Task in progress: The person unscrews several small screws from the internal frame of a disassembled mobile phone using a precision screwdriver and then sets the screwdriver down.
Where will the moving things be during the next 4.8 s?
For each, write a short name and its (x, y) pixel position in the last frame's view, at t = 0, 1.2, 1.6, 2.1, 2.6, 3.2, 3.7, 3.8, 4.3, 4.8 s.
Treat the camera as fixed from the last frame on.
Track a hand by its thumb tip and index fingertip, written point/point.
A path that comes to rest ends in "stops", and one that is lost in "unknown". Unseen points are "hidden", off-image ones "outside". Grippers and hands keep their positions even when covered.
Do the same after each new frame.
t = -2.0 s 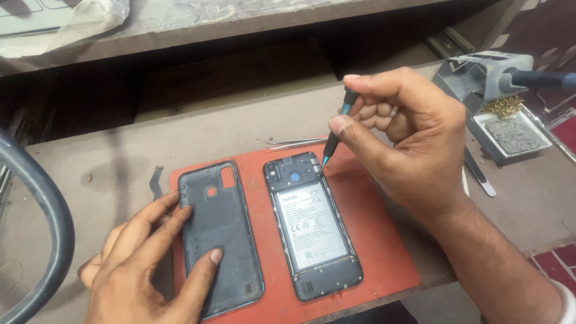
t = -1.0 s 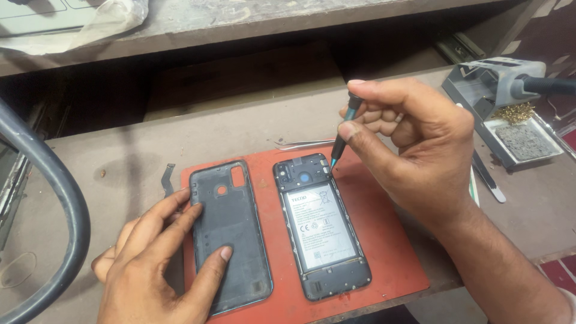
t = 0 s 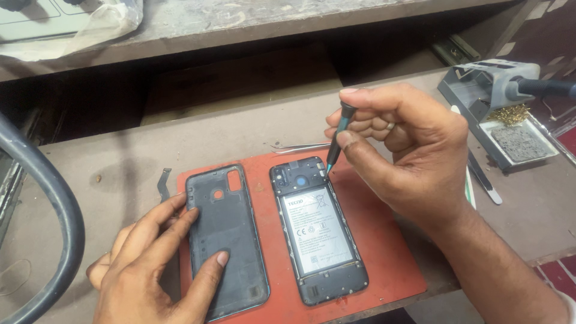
left hand: (215, 268)/(191, 220) (215, 267)/(192, 220) (217, 261)/(198, 218) (239, 235)/(229, 191) (249, 236)/(227, 186) (243, 243)/(207, 197) stops
right hand: (347, 136)/(348, 101) (347, 126)/(354, 99) (350, 124)/(352, 97) (352, 128)/(352, 98) (343, 132)/(350, 105) (348, 131)/(355, 108) (344, 134)/(349, 103) (340, 140)/(349, 106) (335, 139)/(340, 89) (333, 139)/(339, 85)

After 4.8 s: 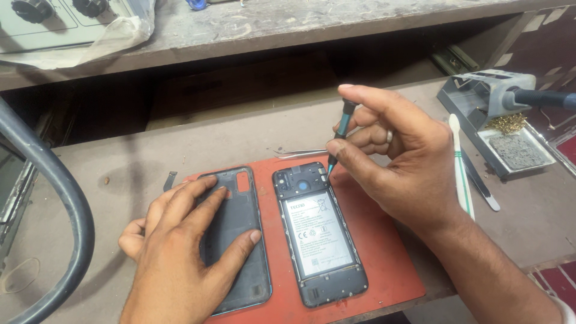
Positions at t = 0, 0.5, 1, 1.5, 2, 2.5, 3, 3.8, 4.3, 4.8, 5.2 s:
black and teal precision screwdriver: (340, 136) (340, 128) (337, 127) (325, 124) (332, 123) (323, 126) (327, 123) stops
right hand: (338, 142)/(343, 91) (340, 127)/(353, 88) (333, 128)/(344, 87) (326, 120)/(326, 82) (335, 123)/(339, 82) (331, 127)/(326, 86) (337, 120)/(332, 86) (334, 116)/(339, 87) (338, 115)/(342, 87) (333, 115)/(338, 85) (328, 122)/(336, 88)

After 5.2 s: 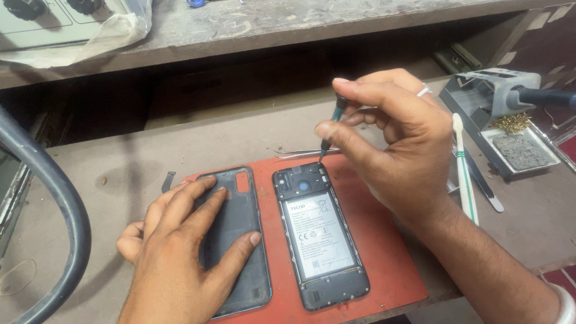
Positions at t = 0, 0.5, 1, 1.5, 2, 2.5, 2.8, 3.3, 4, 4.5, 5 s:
right hand: (329, 122)/(337, 88) (342, 112)/(348, 82) (338, 111)/(342, 84) (345, 110)/(347, 85) (348, 112)/(349, 94) (344, 112)/(344, 84) (348, 119)/(348, 88) (340, 119)/(345, 79) (352, 117)/(351, 86) (340, 111)/(344, 87) (345, 107)/(348, 80)

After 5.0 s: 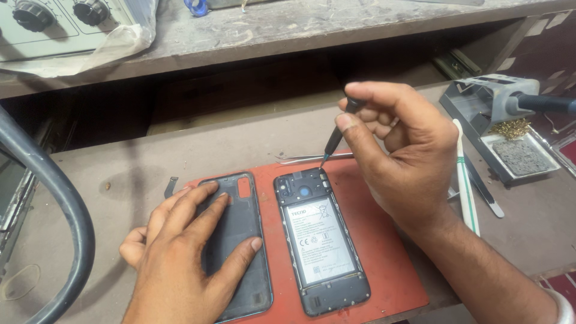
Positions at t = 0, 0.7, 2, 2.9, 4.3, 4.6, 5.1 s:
black and teal precision screwdriver: (339, 131) (335, 130) (329, 135) (328, 136) (326, 136) (331, 137) (324, 145)
right hand: (344, 116)/(347, 90) (336, 124)/(342, 85) (327, 134)/(332, 99) (334, 129)/(336, 109) (325, 137)/(332, 105) (331, 128)/(337, 103) (321, 135)/(330, 114)

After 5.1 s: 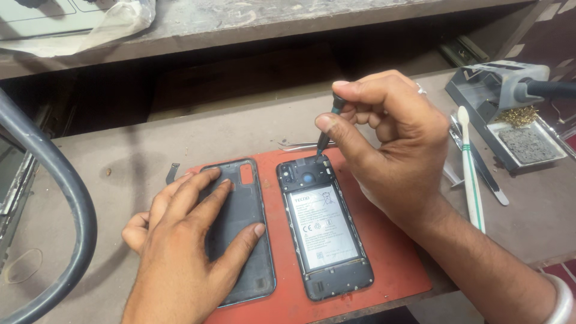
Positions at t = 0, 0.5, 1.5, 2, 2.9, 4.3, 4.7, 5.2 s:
right hand: (326, 117)/(335, 94) (336, 122)/(347, 96) (334, 110)/(349, 92) (333, 111)/(347, 95) (334, 108)/(350, 86) (328, 124)/(341, 91) (339, 121)/(346, 89) (327, 122)/(341, 86)

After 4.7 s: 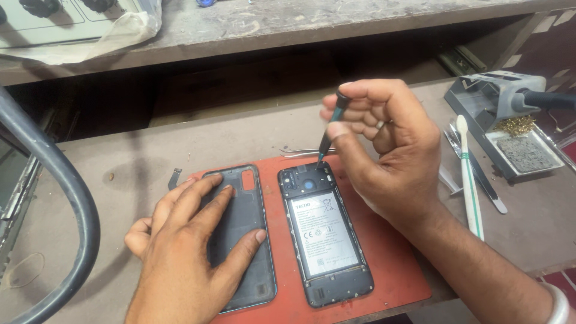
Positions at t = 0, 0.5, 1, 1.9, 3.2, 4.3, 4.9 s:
black and teal precision screwdriver: (332, 129) (332, 130) (332, 128) (333, 125) (317, 143) (314, 153) (319, 150)
right hand: (341, 129)/(348, 98) (329, 130)/(342, 95) (328, 123)/(336, 89) (331, 124)/(344, 80) (313, 150)/(324, 104) (314, 162)/(316, 121) (320, 155)/(326, 119)

